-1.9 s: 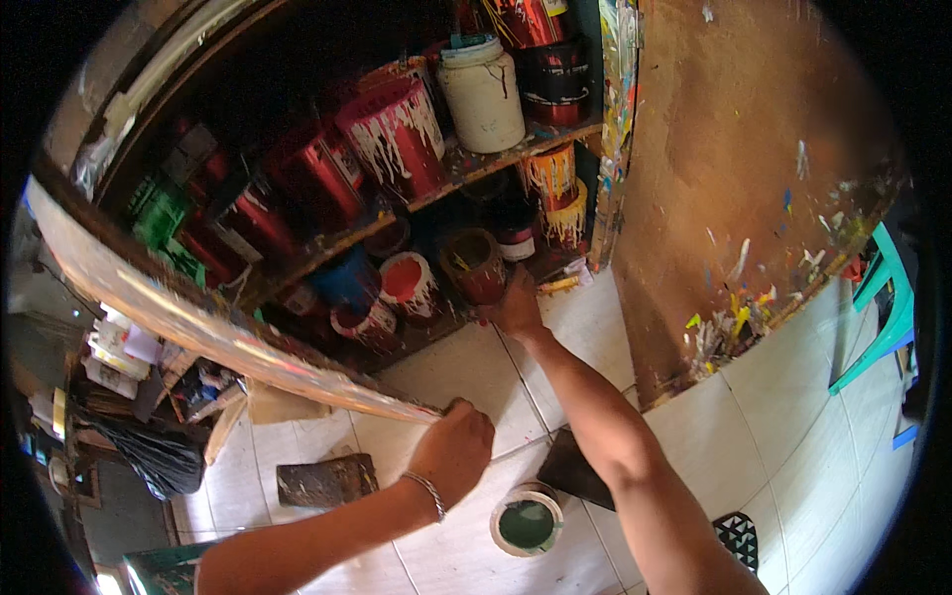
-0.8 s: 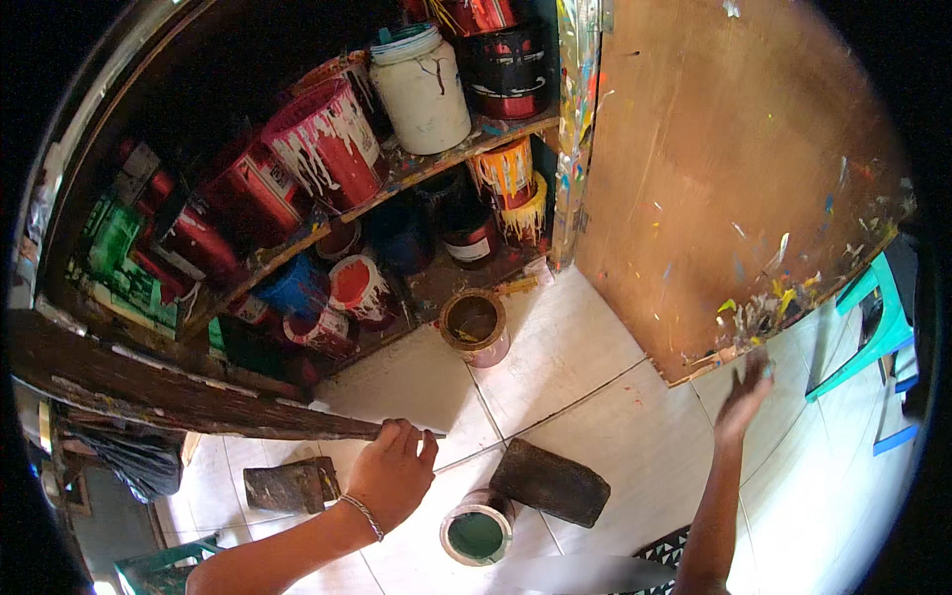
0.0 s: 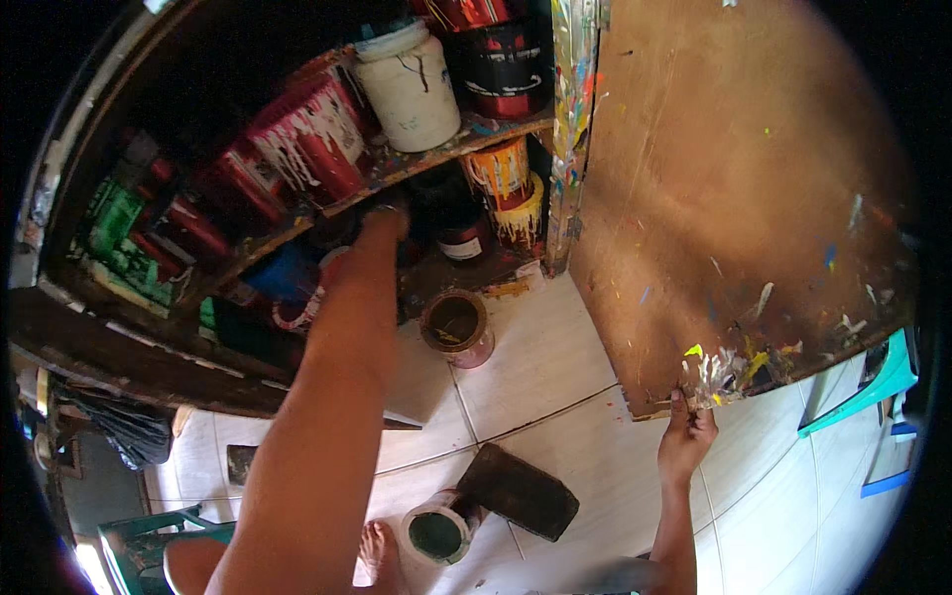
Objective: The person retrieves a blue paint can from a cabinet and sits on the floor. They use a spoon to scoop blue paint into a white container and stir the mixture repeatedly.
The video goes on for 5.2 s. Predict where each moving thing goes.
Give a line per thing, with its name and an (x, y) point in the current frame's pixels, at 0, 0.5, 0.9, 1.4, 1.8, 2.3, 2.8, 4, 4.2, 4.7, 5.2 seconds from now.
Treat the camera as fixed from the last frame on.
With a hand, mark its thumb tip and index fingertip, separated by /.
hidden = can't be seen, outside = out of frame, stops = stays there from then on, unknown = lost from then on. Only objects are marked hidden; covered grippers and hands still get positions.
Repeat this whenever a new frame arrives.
blue paint can: hidden hidden (407, 249) (455, 285) (420, 360) (309, 505) (275, 561) outside outside outside (341, 586)
paint-stained spoon: (429, 522) (429, 522) (429, 522) (429, 522) (429, 522) (429, 522) (429, 522) (429, 522) (429, 522) (438, 493) (453, 524)
dark smooth brick: (518, 492) (518, 492) (518, 492) (518, 492) (518, 492) (518, 492) (515, 450) (523, 466) stops
paint-splattered wooden cabinet door: (721, 216) (723, 214) (771, 164) (763, 150) (666, 145) (506, 262) (468, 398) stops
left hand: (405, 235)/(391, 209) (403, 260)/(387, 244) (422, 261)/(390, 216) (457, 311)/(418, 215) (421, 408)/(371, 244) (326, 524)/(294, 407) (310, 551)/(265, 460) outside/(314, 556) outside/(342, 565) outside/(314, 569) outside/(320, 544)
right hand: (676, 392)/(676, 390) (669, 401)/(670, 397) (662, 387)/(665, 377) (633, 392)/(640, 388) (550, 406)/(577, 386) (486, 426)/(519, 380) (532, 490)/(529, 427) outside/(383, 564) outside/(374, 568) (435, 509)/(421, 486) (466, 550)/(456, 541)

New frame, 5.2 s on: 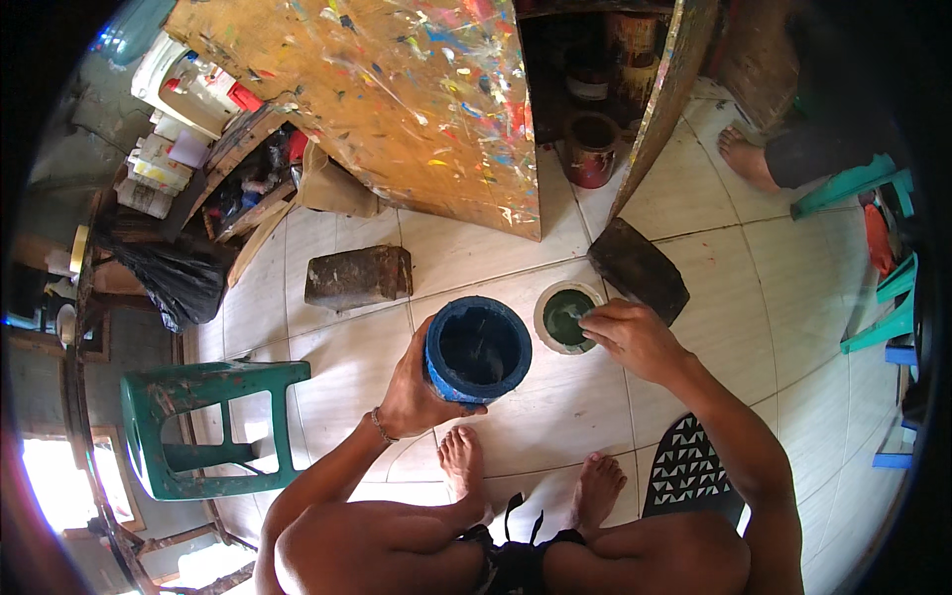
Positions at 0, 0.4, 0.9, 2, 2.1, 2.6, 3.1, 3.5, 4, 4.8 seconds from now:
blue paint can: (476, 351) (479, 347) (487, 354) (495, 361) (494, 360) (498, 363) (499, 358) (515, 343) stops
paint-stained spoon: (577, 315) (598, 322) (597, 329) (591, 307) (586, 330) (585, 323) (610, 312) (621, 318) (535, 339) (545, 344)
left hand: (483, 414)/(445, 313) (486, 408)/(449, 311) (489, 415)/(456, 316) (494, 421)/(463, 317) (493, 421)/(462, 318) (492, 423)/(466, 320) (490, 411)/(467, 314) (502, 392)/(490, 300) (502, 396)/(490, 303) (501, 389)/(489, 308)
right hand: (593, 338)/(585, 325) (619, 338)/(618, 327) (616, 345)/(614, 333) (599, 335)/(591, 321) (598, 342)/(587, 327) (599, 350)/(586, 334) (657, 306)/(650, 304) (680, 306)/(670, 305) (559, 349)/(555, 337) (583, 322)/(571, 325)

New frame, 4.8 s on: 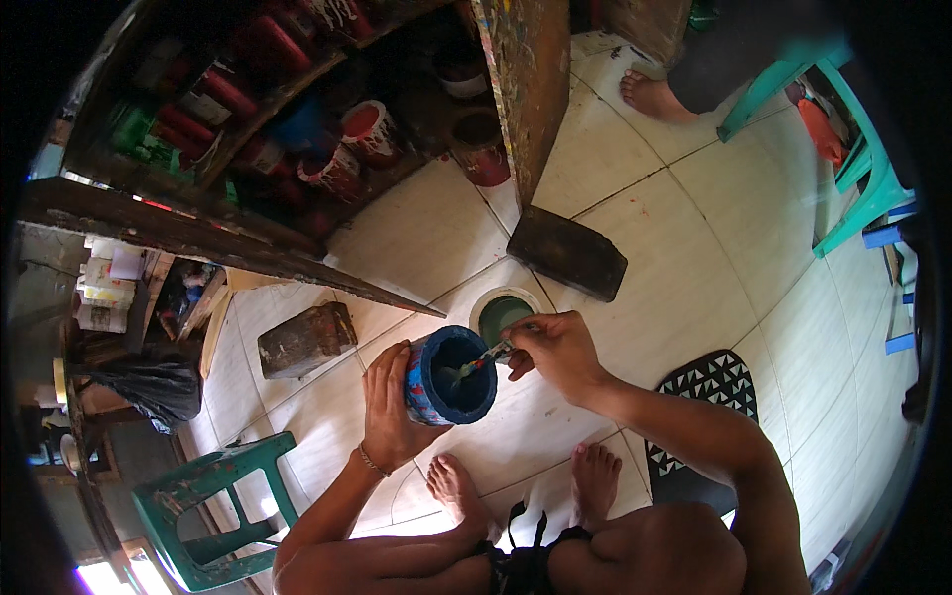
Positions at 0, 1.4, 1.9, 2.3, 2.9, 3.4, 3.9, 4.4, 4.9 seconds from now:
blue paint can: (448, 376) (434, 369) (425, 309) (423, 244) (351, 324) (359, 351) (364, 364) stops
paint-stained spoon: (482, 361) (514, 327) (514, 325) (515, 323) (515, 321) (515, 336) (514, 319) (517, 335) (515, 335)
left hand: (453, 416)/(408, 347) (469, 418)/(396, 336) (482, 370)/(392, 307) (496, 301)/(382, 250) (408, 364)/(338, 324) (400, 365)/(344, 361) (408, 378)/(355, 375) (530, 388)/(469, 329) (543, 361)/(491, 303)
right hand: (509, 331)/(499, 336) (527, 338)/(523, 332) (516, 329)/(524, 326) (516, 337)/(524, 334) (521, 328)/(523, 323) (521, 343)/(522, 339) (523, 336)/(524, 332) stops

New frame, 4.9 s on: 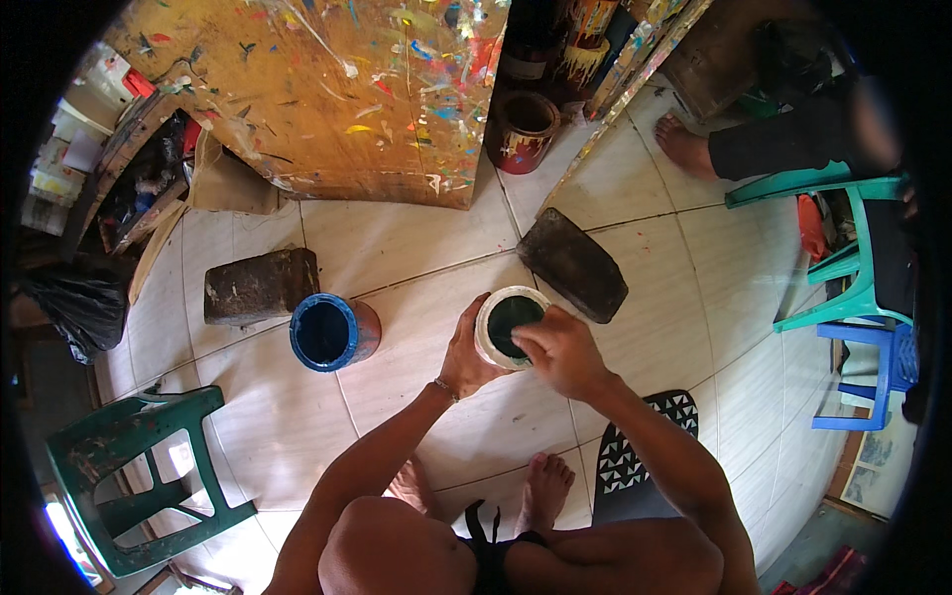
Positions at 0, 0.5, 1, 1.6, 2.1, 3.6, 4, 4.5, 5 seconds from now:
paint-stained spoon: (516, 336) (519, 329) (528, 320) (515, 347) (525, 336) (520, 357) (521, 350) (517, 352) (530, 329)
left hand: (521, 364)/(484, 294) (522, 365)/(504, 290) (514, 359)/(482, 285) (507, 369)/(482, 299) (502, 366)/(474, 296) stops
right hand: (521, 341)/(519, 332) (523, 337)/(523, 327) (540, 331)/(541, 322) (528, 354)/(528, 345) (527, 353)/(528, 342) (528, 352)/(528, 339) (521, 363)/(522, 353) (524, 356)/(523, 346) (533, 344)/(536, 334)

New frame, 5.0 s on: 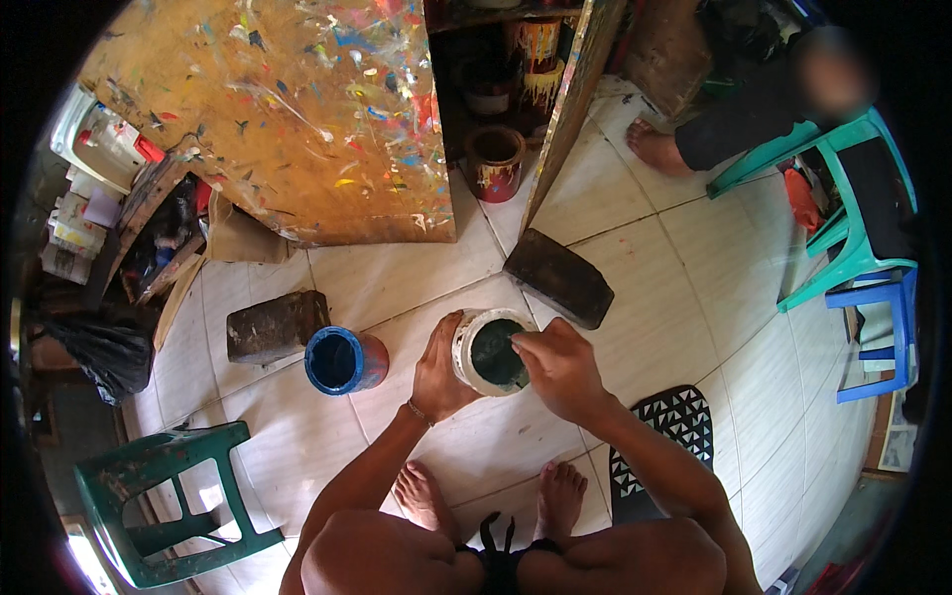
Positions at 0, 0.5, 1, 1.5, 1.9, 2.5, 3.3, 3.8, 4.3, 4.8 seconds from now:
paint-stained spoon: (513, 339) (508, 364) (510, 351) (514, 353) (515, 354) (513, 347) (509, 362) (513, 355) (505, 364) (511, 357)
right hand: (518, 352)/(519, 342) (508, 368)/(504, 357) (516, 357)/(516, 349) (516, 361)/(515, 352) (516, 364)/(514, 354) (522, 355)/(522, 346) (517, 367)/(516, 358) (515, 368)/(511, 357) (509, 370)/(507, 357) (515, 365)/(512, 354)

